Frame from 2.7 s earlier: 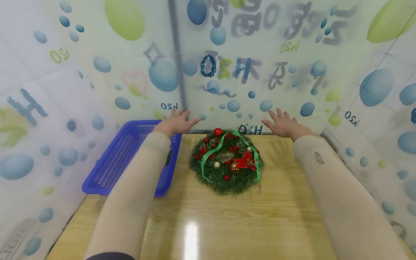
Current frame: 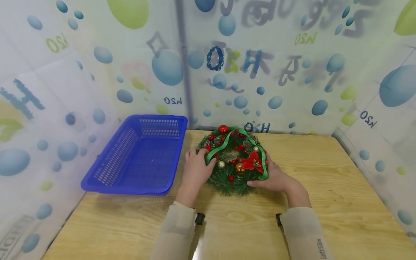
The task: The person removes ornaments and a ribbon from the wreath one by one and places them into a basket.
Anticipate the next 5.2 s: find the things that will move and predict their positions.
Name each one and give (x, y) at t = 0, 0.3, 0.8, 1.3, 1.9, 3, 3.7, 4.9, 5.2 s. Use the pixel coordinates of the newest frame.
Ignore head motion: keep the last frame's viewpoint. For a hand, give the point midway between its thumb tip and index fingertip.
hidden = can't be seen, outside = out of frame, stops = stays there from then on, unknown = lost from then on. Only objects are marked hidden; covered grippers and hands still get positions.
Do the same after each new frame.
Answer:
small pale gold ball ornament: (221, 165) (221, 165) (223, 164) (221, 160) (179, 144) (147, 160) (163, 183) stops
left hand: (209, 155) (215, 159) (221, 164) (218, 160) (176, 143) (139, 155) (178, 144) (209, 133) (208, 136)

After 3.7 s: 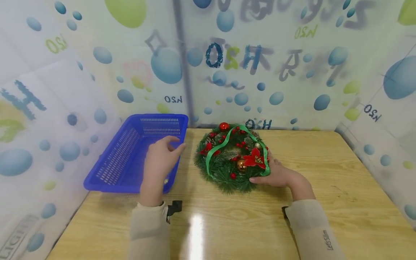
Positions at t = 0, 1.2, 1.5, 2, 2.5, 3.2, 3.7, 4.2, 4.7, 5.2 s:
small dark red ball ornament: (212, 135) hidden hidden (211, 134) (208, 124) (184, 108) (161, 118) (153, 130) (145, 142) (149, 146)
left hand: (178, 142) (210, 131) (209, 134) (210, 134) (207, 125) (181, 108) (160, 119) (146, 141) (144, 143) (141, 133)

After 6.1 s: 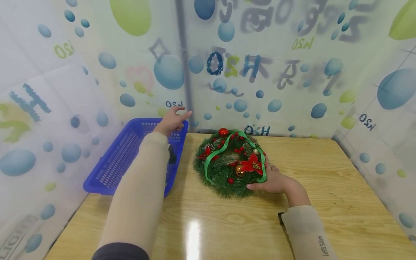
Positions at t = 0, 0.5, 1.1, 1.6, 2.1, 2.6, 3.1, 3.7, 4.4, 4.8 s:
large shiny red ball ornament: (223, 132) (223, 132) (223, 132) (224, 132) (224, 132) (223, 132) (223, 132) (220, 123) (197, 99) (174, 102)
left hand: (185, 109) (208, 113) (220, 125) (222, 130) (222, 133) (222, 132) (222, 132) (218, 122) (195, 98) (172, 102)

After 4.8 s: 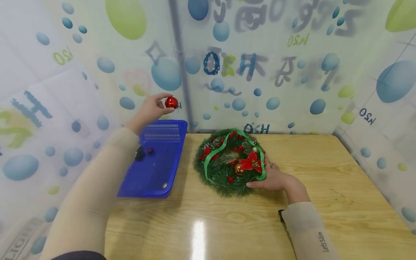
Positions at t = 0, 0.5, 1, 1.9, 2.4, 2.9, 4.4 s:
large shiny red ball ornament: (172, 103) (157, 117) (164, 129) (162, 143) (162, 144) (156, 141) (161, 168)
left hand: (170, 103) (156, 116) (163, 129) (164, 144) (163, 145) (157, 142) (158, 141)

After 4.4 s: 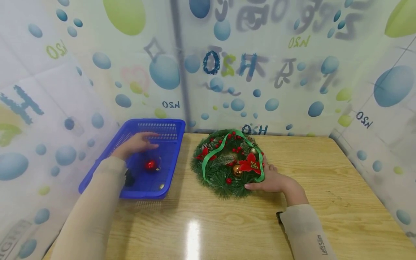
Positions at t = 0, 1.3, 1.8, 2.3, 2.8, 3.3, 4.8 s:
small red ball ornament with string: (239, 138) (239, 138) (239, 138) (239, 138) (238, 138) (239, 138) (237, 127)
left hand: (155, 141) (187, 105) (227, 117) (242, 132) (237, 139) (236, 138) (235, 126)

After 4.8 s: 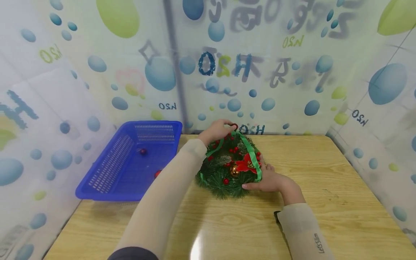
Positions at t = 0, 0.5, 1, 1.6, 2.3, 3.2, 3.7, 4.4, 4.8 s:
small red ball ornament with string: (234, 127) hidden hidden hidden hidden (191, 131) (172, 133) (156, 142) (154, 146)
left hand: (232, 126) (234, 137) (229, 144) (227, 146) (226, 136) (190, 126) (169, 129) (152, 138) (150, 142)

